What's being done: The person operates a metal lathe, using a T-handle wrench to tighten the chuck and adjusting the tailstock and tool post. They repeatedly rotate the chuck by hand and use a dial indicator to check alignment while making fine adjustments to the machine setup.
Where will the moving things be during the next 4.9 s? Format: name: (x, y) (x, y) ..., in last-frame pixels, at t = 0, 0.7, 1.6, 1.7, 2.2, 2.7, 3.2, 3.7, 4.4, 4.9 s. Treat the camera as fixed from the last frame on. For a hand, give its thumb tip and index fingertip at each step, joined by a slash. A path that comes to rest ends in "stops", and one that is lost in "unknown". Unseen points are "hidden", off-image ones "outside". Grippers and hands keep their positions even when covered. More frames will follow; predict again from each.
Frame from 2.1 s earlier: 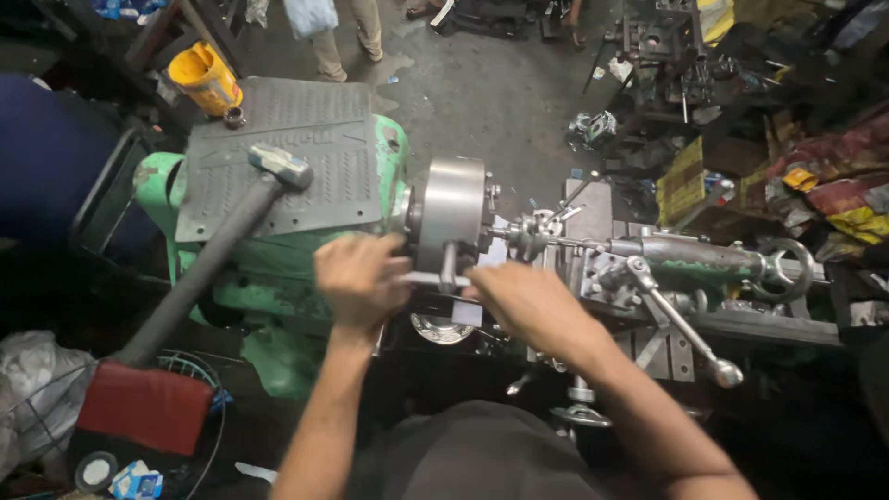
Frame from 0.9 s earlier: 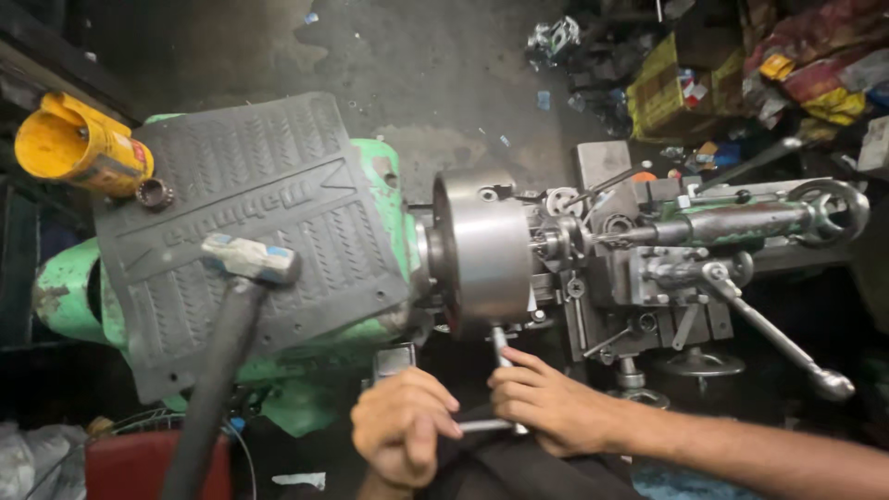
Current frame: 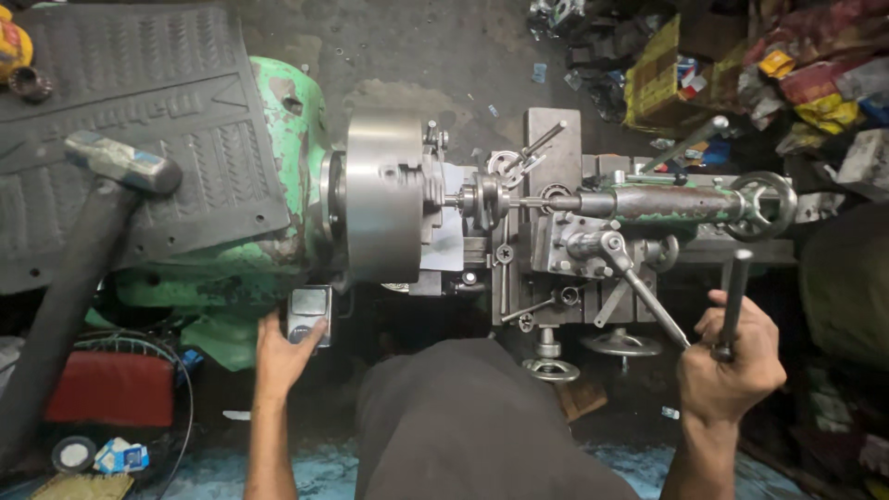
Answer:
steel T-handle chuck key: (729, 322) (714, 312) (715, 311) (711, 312) (703, 310) (702, 312) (701, 311) (688, 302) (667, 309) (667, 310)
left hand: (324, 321)/(280, 301) (424, 288)/(410, 273) (416, 257)/(419, 256) (372, 194)/(378, 180) (373, 269)/(346, 237) (360, 183)/(342, 141) (386, 273)/(379, 273) (370, 213)/(351, 203) (379, 213)/(347, 191) (377, 231)/(353, 218)
right hand: (726, 323)/(710, 334) (710, 316)/(700, 322) (710, 319)/(696, 320) (707, 316)/(699, 317) (702, 316)/(689, 317) (702, 318)/(688, 320) (700, 322)/(688, 324) (698, 320)/(686, 307) (688, 323)/(675, 314) (687, 327)/(675, 313)

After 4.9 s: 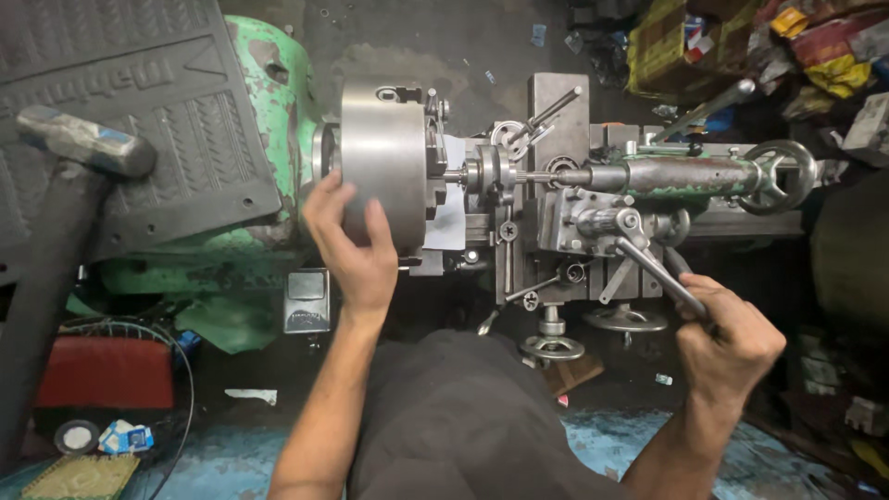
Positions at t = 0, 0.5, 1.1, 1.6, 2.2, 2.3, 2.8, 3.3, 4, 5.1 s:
steel T-handle chuck key: (681, 290) (673, 287) (671, 278) (612, 241) (365, 144) (355, 168) (414, 90) (422, 77) (389, 266) (399, 299)
round steel lathe chuck: (385, 169) (381, 172) (387, 172) (385, 163) (392, 173) (383, 197) (392, 239) (392, 239) (382, 194) (398, 167)
left hand: (374, 212)/(348, 198) (374, 258)/(345, 248) (353, 118)/(320, 105) (364, 236)/(345, 230) (371, 245)/(355, 226) (354, 258)/(332, 249) (399, 120)/(365, 107) (418, 100)/(377, 101) (395, 303)/(388, 275) (367, 247)/(359, 231)
right hand: (700, 308)/(689, 294) (695, 304)/(686, 290) (696, 299)/(689, 277) (626, 239)/(605, 237) (408, 169)/(400, 157) (416, 174)/(398, 174) (475, 86)/(483, 70) outside (423, 254)/(439, 215) (434, 319)/(400, 294)

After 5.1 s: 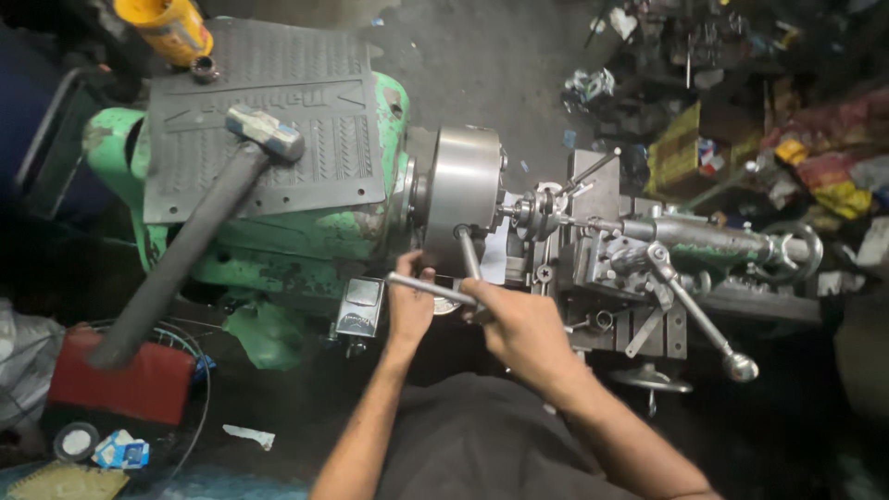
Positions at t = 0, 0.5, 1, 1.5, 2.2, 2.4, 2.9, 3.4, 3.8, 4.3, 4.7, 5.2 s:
steel T-handle chuck key: (461, 292) (460, 346) (460, 349) (483, 381) (783, 346) (772, 345) (759, 337) (750, 329) stops
left hand: (426, 263)/(421, 250) (362, 327)/(382, 268) (447, 369)/(450, 365) (379, 296)/(372, 293) (368, 330)/(331, 308) (375, 333)/(335, 314) (385, 320)/(361, 296) (465, 291)/(465, 289) (464, 292)/(462, 286) (464, 291)/(462, 288) (463, 291)/(463, 289) (472, 326)/(460, 315)
right hand: (488, 315)/(464, 285) (480, 369)/(449, 331) (453, 407)/(450, 389) (498, 404)/(493, 385) (772, 347)/(784, 345) (757, 343)/(766, 344) (748, 338)/(757, 335) (743, 338)/(750, 328) (742, 336)/(750, 329) (746, 343)/(750, 329) (745, 342)/(750, 329) (740, 338)/(748, 331)

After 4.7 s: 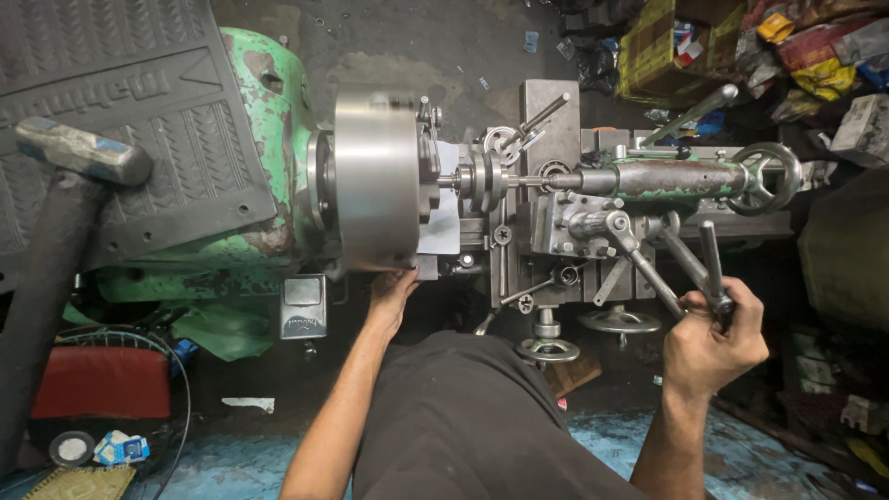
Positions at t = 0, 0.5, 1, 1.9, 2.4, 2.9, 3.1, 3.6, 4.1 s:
steel T-handle chuck key: (715, 285) (713, 284) (716, 283) (713, 280) (711, 278) (710, 278) (709, 278) (707, 279) (701, 271)
left hand: (417, 262)/(418, 257) (427, 305)/(416, 290) (354, 251)/(346, 228) (331, 265)/(335, 253) (343, 205)/(326, 171) (343, 195)/(324, 173) (378, 273)/(363, 274) (360, 276)/(341, 269) (344, 182)/(322, 160)

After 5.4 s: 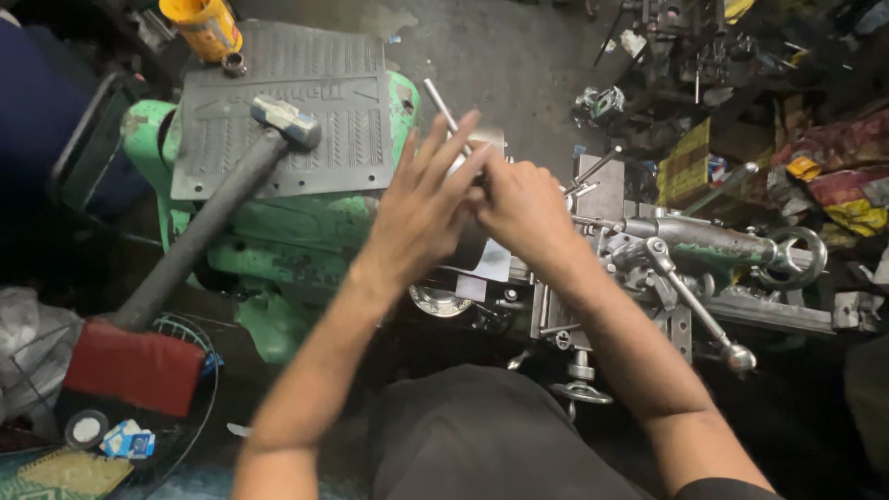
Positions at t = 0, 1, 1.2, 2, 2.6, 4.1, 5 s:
steel T-handle chuck key: (461, 139) (512, 157) (513, 164) (501, 275) (465, 323) (459, 252) (872, 432)
round steel lathe chuck: (465, 201) (465, 201) (465, 201) (467, 182) (473, 197) (463, 189) (463, 189)
left hand: (470, 202)/(475, 155) (502, 160)/(495, 140) (477, 158)/(497, 144) (443, 224)/(442, 201) (437, 277)/(435, 255) (495, 292)/(508, 273) (352, 305)/(328, 300)
right hand: (480, 191)/(494, 177) (505, 183)/(535, 166) (526, 209)/(537, 187) (518, 295)/(505, 276) (482, 338)/(467, 316) (447, 319)/(447, 283) (876, 419)/outside

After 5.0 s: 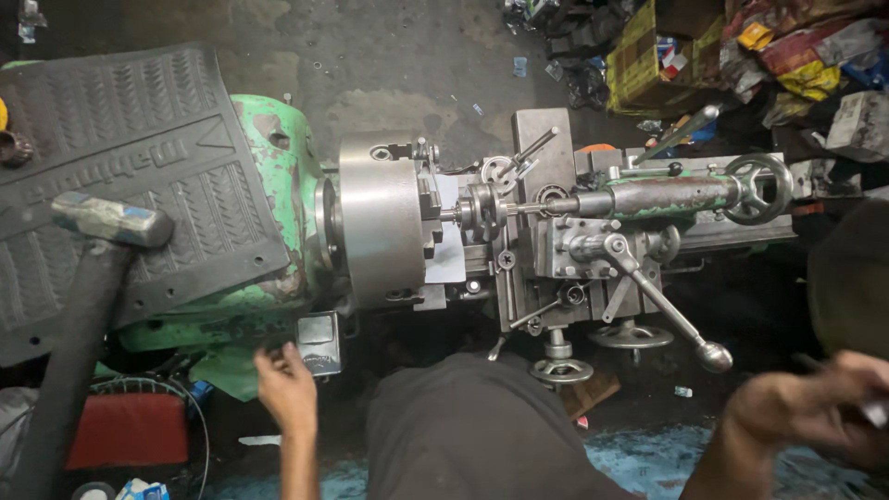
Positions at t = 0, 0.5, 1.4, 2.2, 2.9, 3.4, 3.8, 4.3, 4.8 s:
steel T-handle chuck key: (850, 396) (790, 295) (768, 285) (775, 287) (771, 285) (766, 281) (764, 280) (754, 278) (733, 284)
left hand: (306, 343)/(279, 340) (337, 352)/(284, 329) (376, 252)/(369, 219) (348, 130)/(356, 120) (342, 141)/(355, 122) (344, 139)/(349, 119) (342, 137)/(353, 118) (339, 136)/(350, 120) (344, 214)/(336, 192)
right hand: (855, 384)/(873, 377) (782, 279)/(789, 290) (745, 281)/(756, 277) (749, 287)/(761, 289) (748, 273)/(764, 283) (741, 276)/(758, 278) (737, 270)/(759, 279) (732, 279)/(745, 281) (718, 284)/(743, 283)

